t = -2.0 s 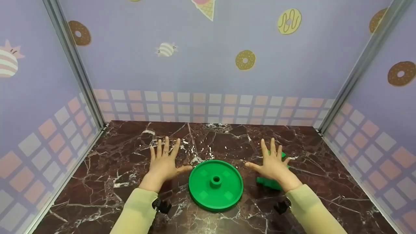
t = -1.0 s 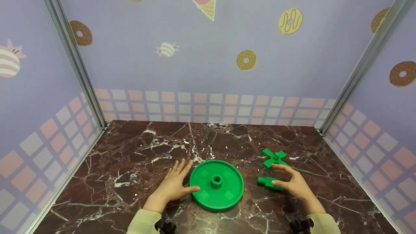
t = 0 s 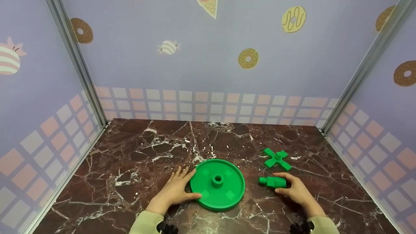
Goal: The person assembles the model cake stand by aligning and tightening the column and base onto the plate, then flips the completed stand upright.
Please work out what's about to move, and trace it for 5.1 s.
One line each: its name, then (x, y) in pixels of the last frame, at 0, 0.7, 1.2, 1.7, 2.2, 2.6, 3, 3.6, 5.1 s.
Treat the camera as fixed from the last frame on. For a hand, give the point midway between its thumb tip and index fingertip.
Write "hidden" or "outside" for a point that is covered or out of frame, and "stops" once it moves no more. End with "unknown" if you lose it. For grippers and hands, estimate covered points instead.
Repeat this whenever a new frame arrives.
green threaded column: (273, 182) (273, 181) (273, 177) (270, 176) (256, 171) (238, 165) (223, 166) (221, 170) (220, 173)
right hand: (271, 178) (271, 177) (272, 171) (267, 170) (253, 165) (236, 161) (221, 160) (218, 164) (216, 168)

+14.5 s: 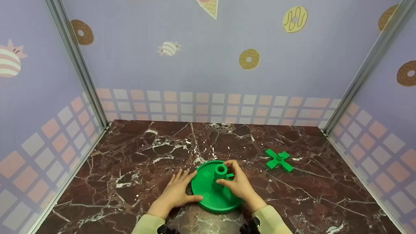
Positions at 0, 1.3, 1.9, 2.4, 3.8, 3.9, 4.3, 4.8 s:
green cross-shaped base: (279, 159) (279, 159) (279, 159) (279, 159) (257, 159) (255, 159) (249, 156) (239, 156)
right hand: (217, 170) (278, 151) (284, 159) (282, 162) (264, 159) (263, 159) (260, 156) (250, 153)

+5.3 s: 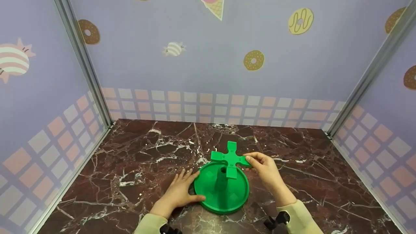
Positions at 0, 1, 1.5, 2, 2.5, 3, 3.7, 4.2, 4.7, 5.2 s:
green cross-shaped base: (231, 159) (226, 164) stops
right hand: (242, 154) (236, 159) (235, 161) (234, 162) (235, 166) (234, 170) (227, 174) (226, 175) (239, 158) (235, 162)

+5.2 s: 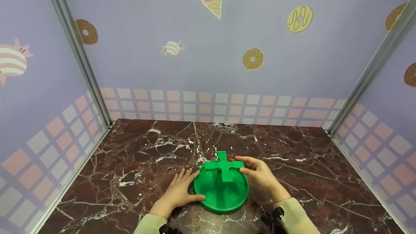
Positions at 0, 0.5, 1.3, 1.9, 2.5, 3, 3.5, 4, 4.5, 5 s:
right hand: (235, 161) (234, 167) (227, 173) (223, 176) (237, 157) (233, 161) (233, 168) (229, 172) (224, 176) (226, 174)

